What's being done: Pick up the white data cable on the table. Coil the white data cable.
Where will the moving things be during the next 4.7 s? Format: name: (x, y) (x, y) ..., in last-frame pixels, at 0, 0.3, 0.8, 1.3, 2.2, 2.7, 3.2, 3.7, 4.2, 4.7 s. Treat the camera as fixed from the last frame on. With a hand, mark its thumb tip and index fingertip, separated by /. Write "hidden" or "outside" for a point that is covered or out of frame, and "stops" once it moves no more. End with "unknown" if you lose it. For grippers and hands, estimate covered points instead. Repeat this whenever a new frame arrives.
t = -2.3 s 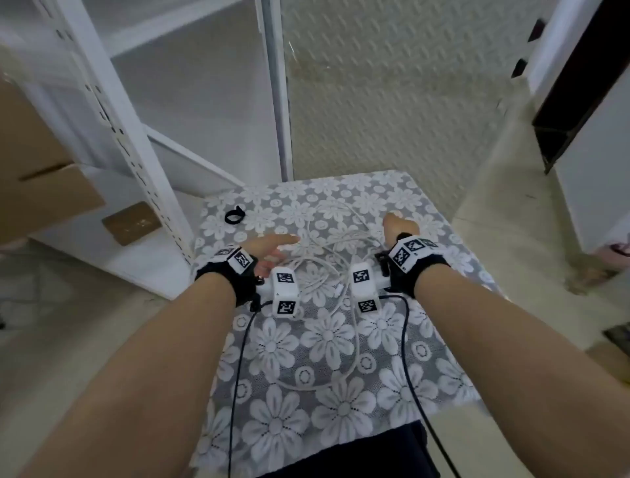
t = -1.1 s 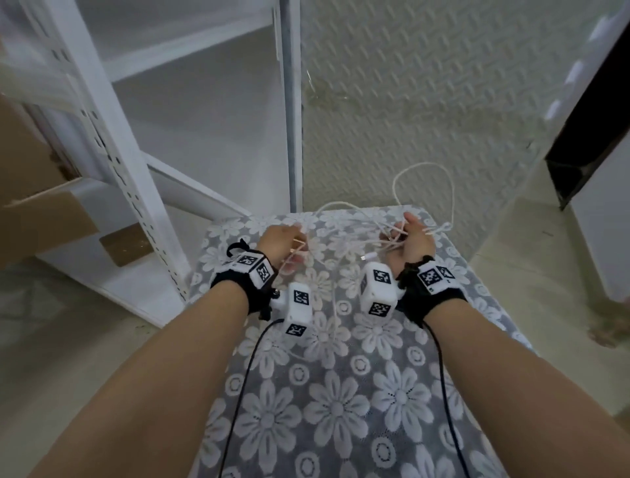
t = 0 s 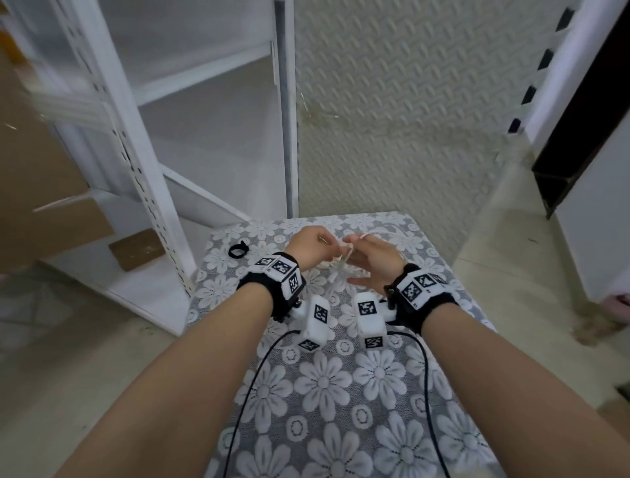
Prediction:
white data cable: (345, 254) (344, 253) (342, 232) (333, 203) (350, 206) (341, 201) (344, 222) (352, 226) (346, 251) (349, 248)
left hand: (344, 250)/(342, 251) (345, 236)/(344, 246) (325, 202)/(329, 226) (287, 201)/(293, 206) (309, 227)/(323, 216) (290, 209)/(297, 213) (303, 226)/(310, 215) (314, 236)/(325, 241) (329, 221)/(333, 240) (354, 248)/(367, 273)
right hand: (347, 238)/(341, 245) (345, 222)/(340, 238) (358, 214)/(352, 233) (364, 215)/(362, 234) (389, 205)/(382, 217) (382, 226)/(388, 229) (380, 219)/(364, 229) (394, 203)/(378, 215) (361, 217)/(391, 245) (369, 220)/(396, 245)

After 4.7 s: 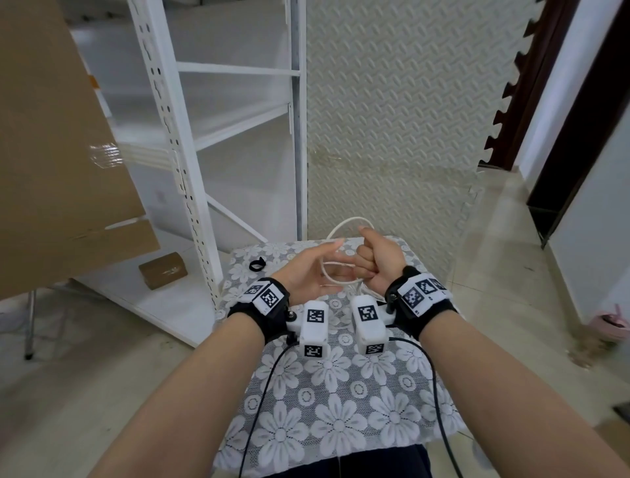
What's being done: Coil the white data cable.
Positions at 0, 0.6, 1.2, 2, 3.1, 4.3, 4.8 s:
white data cable: (345, 248) (355, 244) (345, 271) (331, 288) (324, 272) (331, 292) (330, 294)
left hand: (347, 245)/(357, 265) (351, 284)/(341, 286) (310, 260)/(322, 271) (338, 242)/(343, 258) (312, 291)/(345, 265) (337, 254)/(342, 260) (342, 249)/(346, 265)
right hand: (359, 229)/(376, 245) (376, 223)/(388, 237) (362, 249)/(380, 263) (339, 253)/(347, 273) (321, 263)/(327, 283) (326, 264)/(329, 266) (333, 259)/(344, 259)

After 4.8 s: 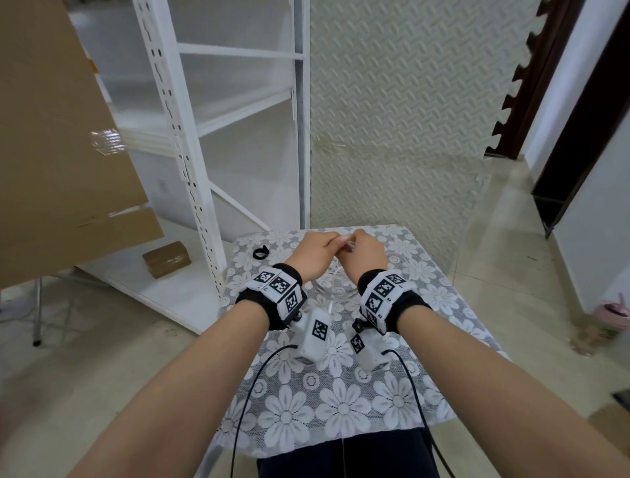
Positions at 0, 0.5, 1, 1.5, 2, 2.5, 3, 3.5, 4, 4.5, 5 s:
white data cable: (335, 281) (335, 281) (337, 280) (342, 252) (341, 250) (334, 252) (337, 248) (342, 260) (354, 236) (360, 255) (343, 264)
left hand: (347, 236)/(352, 251) (346, 234)/(351, 248) (350, 234)/(351, 251) (339, 233)/(334, 236) (329, 227)/(343, 228) (322, 226)/(317, 240) (318, 228)/(312, 237) (325, 237)/(331, 223) (328, 272)/(348, 306) (305, 247)/(312, 248) (308, 237)/(318, 241)
right hand: (338, 246)/(349, 246) (346, 242)/(349, 252) (347, 244)/(351, 261) (350, 232)/(365, 242) (349, 235)/(362, 242) (339, 230)/(364, 242) (347, 228)/(373, 241) (352, 242)/(376, 256) (375, 225)/(394, 245) (384, 239)/(405, 256) (360, 247)/(385, 257)

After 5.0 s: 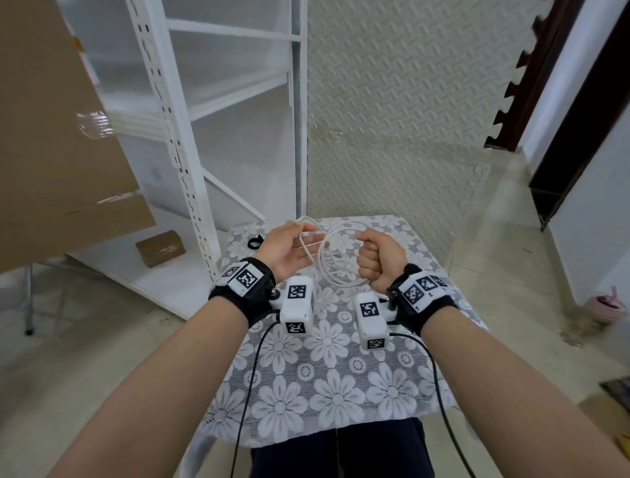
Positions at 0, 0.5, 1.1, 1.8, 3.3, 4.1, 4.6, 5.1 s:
white data cable: (340, 254) (336, 266) (331, 275) (333, 282) (335, 270) (335, 263) (330, 264) (328, 258)
left hand: (303, 226)/(313, 230) (312, 236)/(321, 244) (329, 235)/(328, 258) (332, 256)/(327, 266) (335, 237)/(331, 251) (331, 228)/(328, 242) (332, 230)/(335, 248) (330, 227)/(340, 231)
right hand: (357, 237)/(383, 247) (346, 247)/(371, 251) (334, 252)/(358, 252) (330, 262)/(343, 261) (337, 243)/(345, 254) (338, 234)/(347, 244) (337, 235)/(347, 241) (338, 231)/(346, 236)

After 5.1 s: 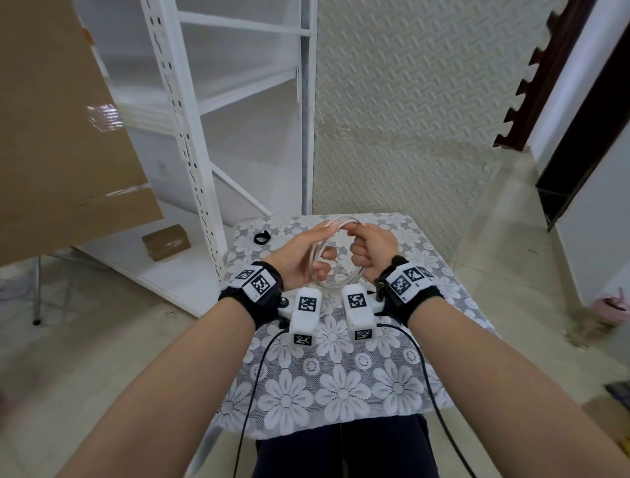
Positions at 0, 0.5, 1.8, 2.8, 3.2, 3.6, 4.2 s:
white data cable: (337, 254) (334, 246) (377, 238) (358, 239) (350, 234) (348, 239) (345, 243)
left hand: (340, 223)/(349, 227) (323, 202)/(349, 222) (336, 261)/(341, 260) (335, 226)/(343, 232) (337, 212)/(346, 214) (335, 214)/(349, 225) (332, 216)/(345, 226)
right hand: (347, 227)/(354, 232) (344, 227)/(349, 229) (396, 218)/(405, 231) (374, 229)/(379, 236) (364, 224)/(356, 226) (358, 229)/(353, 232) (352, 230)/(347, 235)

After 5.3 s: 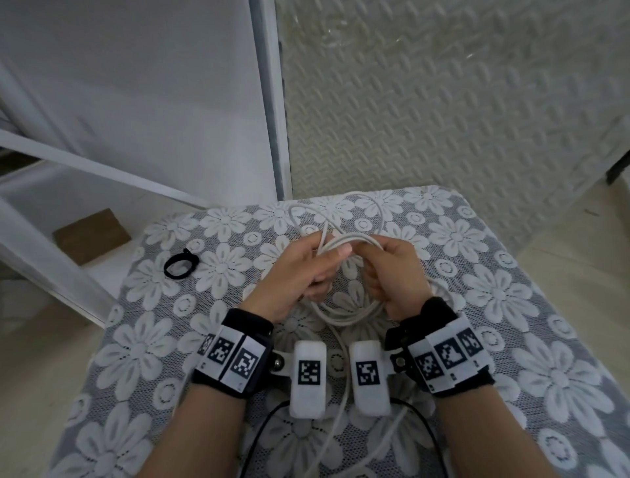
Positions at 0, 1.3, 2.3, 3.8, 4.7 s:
white data cable: (345, 276) (331, 276) (321, 257) (293, 230) (344, 234)
left hand: (347, 242)/(352, 254) (314, 229)/(307, 258) (286, 215)/(284, 242) (235, 211)/(251, 229) (305, 210)/(313, 239)
right hand: (352, 243)/(347, 252) (358, 237)/(341, 246) (421, 209)/(415, 196) (330, 293)/(316, 216) (347, 223)/(352, 243)

